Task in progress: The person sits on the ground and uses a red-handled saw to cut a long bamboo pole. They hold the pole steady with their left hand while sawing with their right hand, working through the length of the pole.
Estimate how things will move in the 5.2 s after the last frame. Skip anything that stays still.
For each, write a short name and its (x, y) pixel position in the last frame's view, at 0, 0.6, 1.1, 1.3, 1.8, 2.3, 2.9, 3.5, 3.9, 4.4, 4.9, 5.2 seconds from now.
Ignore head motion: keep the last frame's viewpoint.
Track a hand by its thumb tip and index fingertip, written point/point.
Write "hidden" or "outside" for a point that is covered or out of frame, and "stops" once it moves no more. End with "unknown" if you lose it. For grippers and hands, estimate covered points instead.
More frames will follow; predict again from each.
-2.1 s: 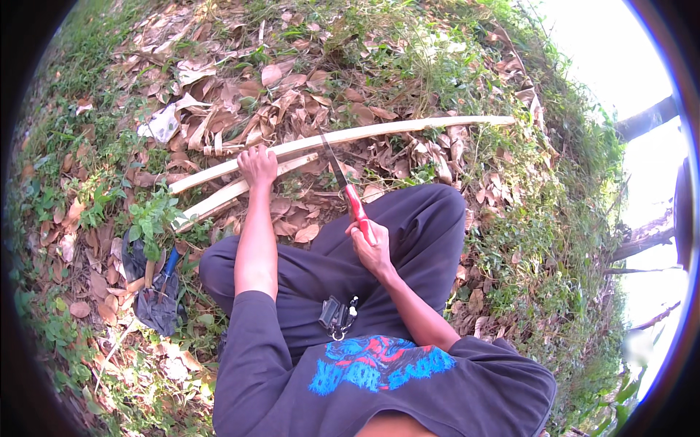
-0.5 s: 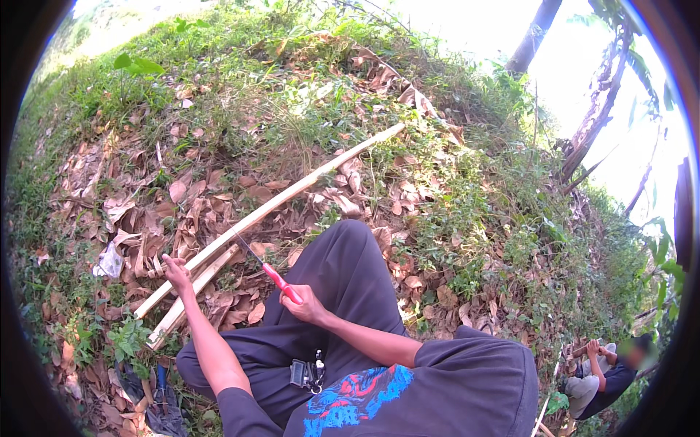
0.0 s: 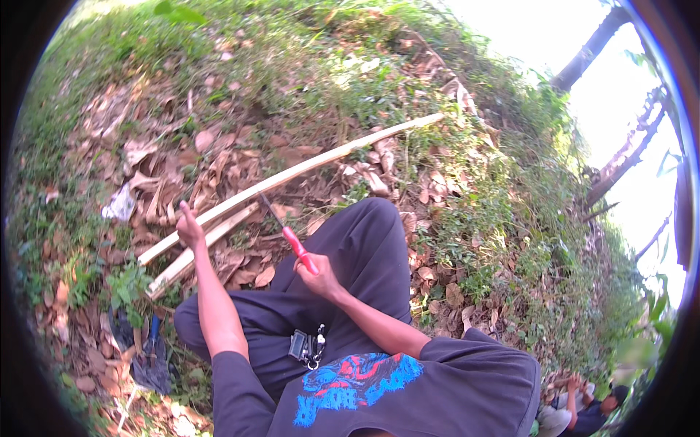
long pale bamboo pole: (289, 174) (253, 188) (253, 194) (254, 193) (256, 193) (255, 191) (248, 194) (248, 194) (248, 194) (261, 189) (265, 189) (288, 176)
left hand: (178, 205)/(191, 212) (203, 207)/(200, 207) (207, 211)/(205, 220) (207, 209)/(206, 219) (205, 210)/(209, 223) (204, 205)/(207, 220) (122, 189)/(165, 170) (77, 238)/(109, 241) (177, 185)/(184, 192) (219, 211)/(208, 216) stops
right hand: (298, 266)/(297, 269) (303, 261)/(300, 266) (308, 246)/(304, 253) (307, 248)/(303, 253) (297, 256)/(294, 260) (296, 259)/(293, 264) (303, 257)/(299, 262) (302, 260)/(299, 265) (301, 260)/(298, 265) (305, 256)/(301, 259) (301, 262)/(298, 267) (297, 266)/(295, 270)

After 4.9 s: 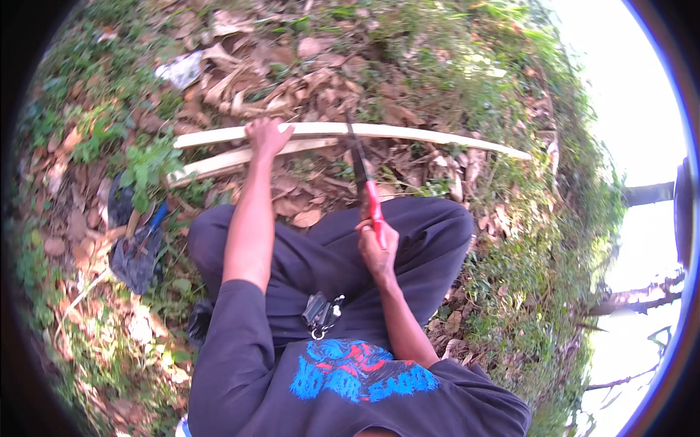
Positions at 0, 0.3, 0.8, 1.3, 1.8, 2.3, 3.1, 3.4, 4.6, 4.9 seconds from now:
red-handled hand saw: (366, 182) (363, 183) (347, 184) (351, 186) (348, 185) stops
long pale bamboo pole: (353, 129) (382, 129) (408, 125) (414, 130) (409, 130) (404, 130) (392, 128) stops
left hand: (293, 127)/(279, 123) (287, 128)/(274, 123) (264, 119)/(260, 110) (260, 106)/(259, 124) (264, 107)/(263, 129) (270, 110)/(263, 131) (270, 126)/(267, 131) (269, 125)/(266, 131) (263, 126)/(255, 112) (265, 132)/(258, 117)
right hand: (365, 226)/(358, 229) (357, 227)/(352, 229) (342, 227)/(346, 231) (343, 229)/(348, 231) (341, 228)/(345, 231) stops

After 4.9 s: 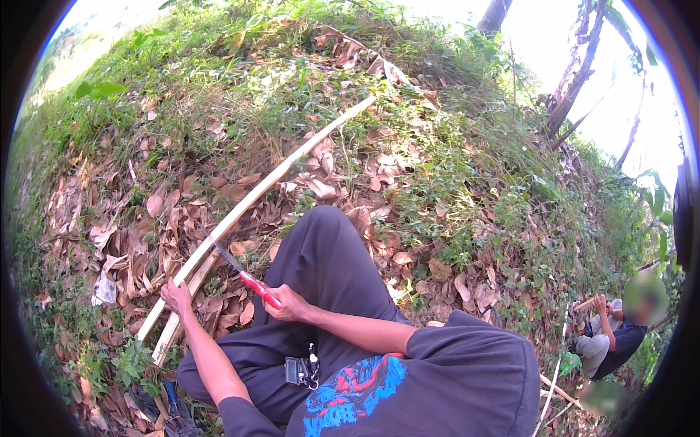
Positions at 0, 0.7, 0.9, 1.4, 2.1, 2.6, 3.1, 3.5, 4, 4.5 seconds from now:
long pale bamboo pole: (245, 203) (233, 219) (230, 219) (229, 222) (225, 224) stops
left hand: (181, 283)/(170, 277) (189, 277)/(177, 278) stops

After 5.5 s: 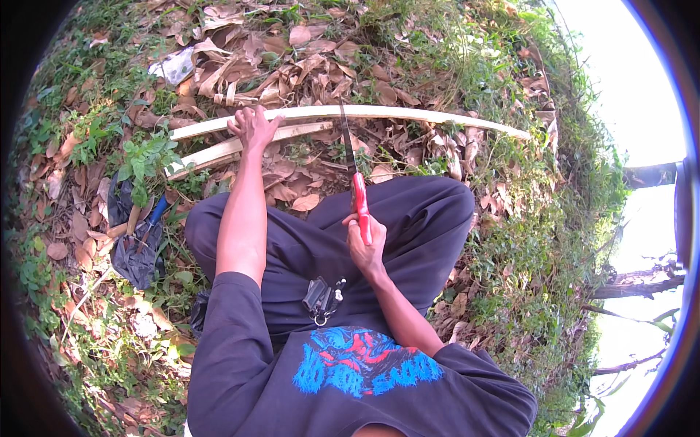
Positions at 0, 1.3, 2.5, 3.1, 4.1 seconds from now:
red-handled hand saw: (355, 174) (351, 169) (360, 170) (354, 171) (364, 156)
long pale bamboo pole: (351, 110) (373, 111) (359, 119) (354, 118) (361, 112)
left hand: (282, 118)/(259, 110) (281, 113)/(261, 112) (266, 115)/(257, 121) (276, 110)/(262, 117) (231, 139)/(228, 132)
right hand: (352, 219)/(346, 222) (348, 217)/(345, 217) (354, 217)/(349, 219) (347, 220)/(343, 222) (360, 200)/(354, 201)

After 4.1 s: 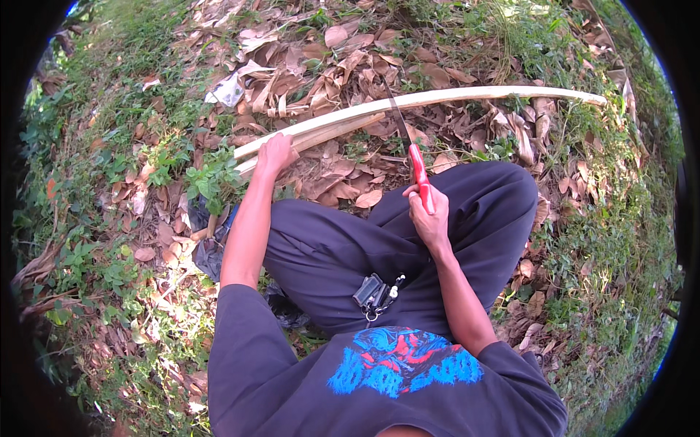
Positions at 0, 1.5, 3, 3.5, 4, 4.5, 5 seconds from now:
red-handled hand saw: (411, 149) (416, 150) (411, 152) (409, 160) stops
long pale bamboo pole: (416, 99) (414, 104) (414, 110) (410, 110) stops
left hand: (293, 148)/(289, 141) (300, 141)/(299, 124) (329, 120)/(319, 134) (342, 116)/(334, 130) (333, 119)/(331, 128) stops
right hand: (412, 195)/(407, 197) (423, 195)/(415, 196) (418, 198)/(412, 200) (412, 206)/(407, 209) stops

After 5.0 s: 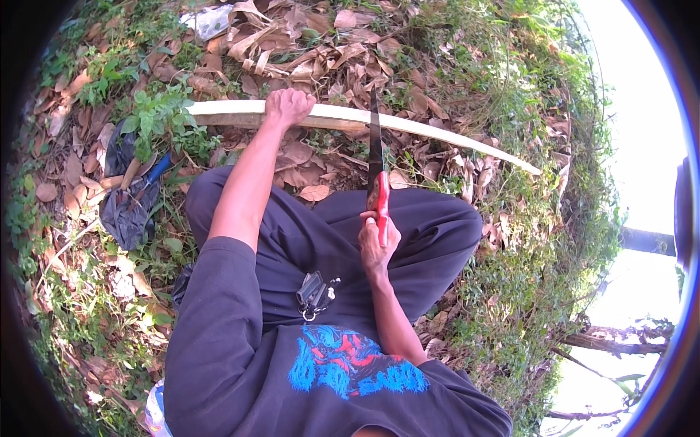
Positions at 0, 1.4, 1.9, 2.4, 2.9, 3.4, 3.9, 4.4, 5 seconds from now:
long pale bamboo pole: (376, 119) (377, 120) (374, 117) (404, 122) (407, 126) (389, 122) (376, 119) stops
left hand: (304, 98)/(299, 102) (309, 97)/(300, 103) (307, 97)/(301, 101) (315, 127)/(307, 103) (303, 126)/(307, 101) (321, 102)/(309, 104) (328, 103)/(313, 105) (335, 102)/(313, 105) (335, 102)/(313, 107)
right hand: (370, 218)/(364, 216) (371, 226)/(364, 221) (371, 221)/(362, 217) (357, 220)/(353, 216) (350, 222)/(348, 218) (362, 220)/(356, 218) (371, 219)/(365, 216) (381, 217)/(374, 213) (376, 215)/(369, 212)

